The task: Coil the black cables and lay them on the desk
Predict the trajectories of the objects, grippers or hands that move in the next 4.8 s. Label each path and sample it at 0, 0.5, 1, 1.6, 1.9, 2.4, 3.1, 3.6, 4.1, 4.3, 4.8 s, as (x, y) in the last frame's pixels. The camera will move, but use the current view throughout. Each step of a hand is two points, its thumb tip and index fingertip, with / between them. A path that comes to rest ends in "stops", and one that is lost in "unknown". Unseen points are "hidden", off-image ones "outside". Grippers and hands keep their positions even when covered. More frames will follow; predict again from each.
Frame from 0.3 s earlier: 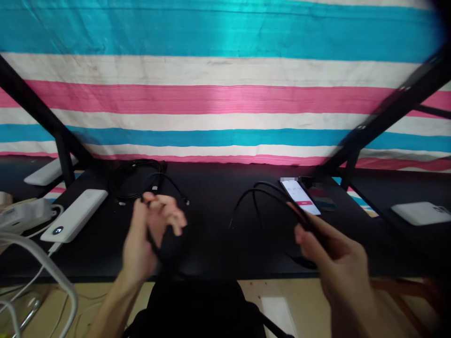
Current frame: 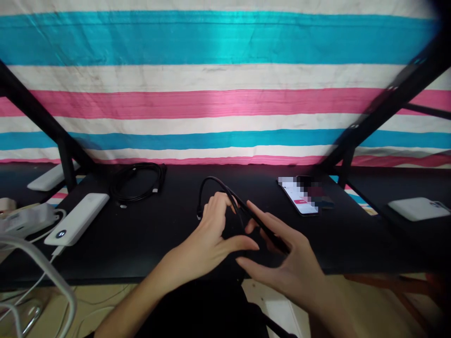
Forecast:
black cable: (229, 207) (244, 238) (251, 211) (248, 245) (240, 235) (228, 214) (227, 266) (227, 269) (239, 269) (240, 264) (231, 236)
left hand: (260, 239)/(243, 218) (238, 216)/(228, 216) (207, 193)/(200, 220) (224, 212)/(205, 239) (209, 199)/(196, 230) (182, 189)/(173, 221) (220, 243)/(221, 251) (219, 259)/(230, 251) (229, 273)/(225, 263) (226, 271)/(234, 251) (200, 208)/(197, 201)
right hand: (238, 256)/(242, 203) (267, 220)/(257, 199) (296, 198)/(276, 209) (259, 220)/(258, 230) (273, 212)/(278, 232) (273, 226)/(283, 246) (255, 245)/(243, 230) (256, 260)/(247, 249) (262, 263)/(257, 256) (262, 262)/(262, 246) (261, 227)/(252, 228)

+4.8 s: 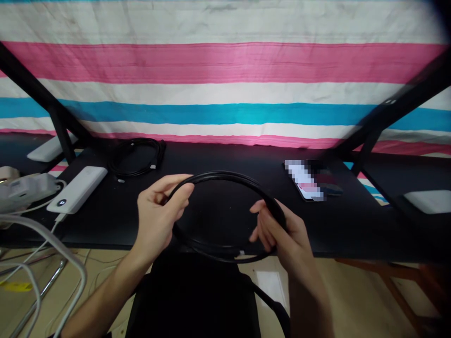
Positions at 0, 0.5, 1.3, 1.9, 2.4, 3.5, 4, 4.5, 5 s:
black cable: (225, 214) (217, 162) (211, 167) (215, 162) (216, 157) stops
black cable: (136, 157) (136, 157) (136, 157) (136, 157) (136, 157) (139, 154) (120, 138) (127, 152) (135, 168)
left hand: (192, 182)/(190, 175) (204, 166)/(202, 162) (192, 192)/(196, 185) (202, 178)/(206, 174) (207, 172)/(210, 169) (142, 170)/(142, 168) (114, 138)/(116, 147) unknown
right hand: (259, 206)/(249, 207) (231, 158)/(234, 158) (232, 165)/(231, 162) (232, 167)/(236, 161) (233, 166)/(238, 159) (237, 164)/(235, 161) (236, 165)/(232, 163) (232, 166)/(228, 164) (228, 168)/(225, 165)

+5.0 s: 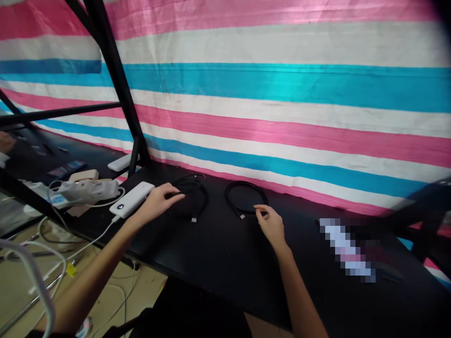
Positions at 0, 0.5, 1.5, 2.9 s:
black cable: (182, 192) (179, 189) (136, 133) (68, 152)
black cable: (189, 196) (189, 196) (189, 196) (217, 170)
left hand: (184, 195)/(181, 196) (181, 209)/(176, 206) (129, 118)/(139, 134) (11, 123)/(34, 125)
right hand: (259, 211)/(255, 208) (257, 213)/(253, 209) (252, 210)/(248, 206) (222, 142)/(226, 144)

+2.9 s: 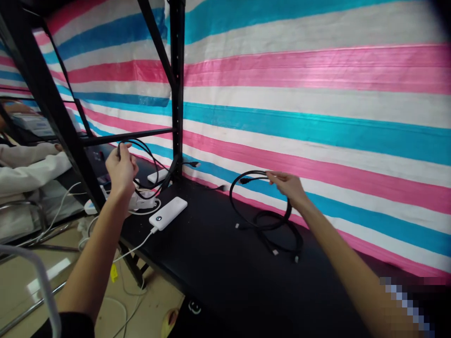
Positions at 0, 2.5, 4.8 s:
black cable: (143, 166) (272, 203) (199, 258)
black cable: (261, 199) (244, 209) (244, 209)
left hand: (119, 142)/(130, 144) (265, 217)/(263, 227) (178, 185)/(187, 186)
right hand: (267, 173)/(267, 174) (304, 316)/(309, 322) unknown

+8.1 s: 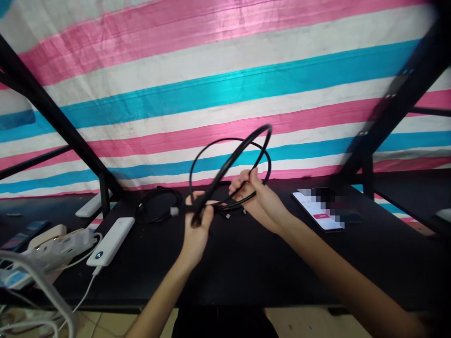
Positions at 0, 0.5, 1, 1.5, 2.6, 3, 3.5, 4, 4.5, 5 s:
black cable: (231, 169) (227, 197) (246, 194) (240, 196) (247, 197) (244, 198) (245, 190) (259, 200) (258, 189) (238, 198)
left hand: (210, 203)/(203, 196) (201, 200)/(198, 201) (203, 232)/(204, 219) (176, 213)/(175, 219) (214, 239)/(217, 237) (233, 256)/(235, 234) (193, 232)/(195, 242) (241, 271)/(244, 247) (226, 225)/(223, 220) (223, 220)/(230, 227)
right hand: (255, 163)/(245, 181) (249, 216)/(241, 194) (272, 185)/(265, 181) (295, 191)/(282, 190) (281, 178)/(276, 180) (284, 181)/(275, 186) (303, 171)/(300, 169) (310, 179)/(304, 182) (318, 172)/(312, 201) (279, 179)/(267, 189)

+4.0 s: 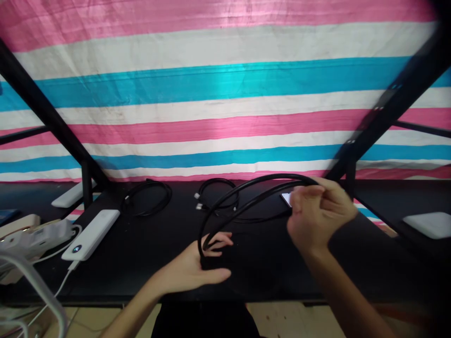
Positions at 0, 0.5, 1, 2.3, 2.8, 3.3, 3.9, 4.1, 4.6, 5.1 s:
black cable: (252, 199) (252, 188) (231, 196) (220, 232) (221, 239) (223, 228) (229, 225) (226, 225) (227, 229) (216, 197)
left hand: (229, 268)/(232, 245) (217, 222)/(213, 216) (213, 217)/(220, 224) (216, 242)/(214, 231) (210, 238)/(210, 232) (204, 227)/(204, 220) (207, 227)/(207, 219) (208, 222)/(203, 234) (197, 215)/(202, 219) (152, 189)/(155, 195)
right hand: (306, 180)/(299, 183) (314, 174)/(304, 202) (274, 179)/(261, 188) (234, 228)/(234, 225) (228, 238)/(228, 233) (234, 225)/(233, 221) (240, 222)/(246, 218) (237, 223)/(241, 217) (249, 218)/(239, 203) (262, 210)/(275, 227)

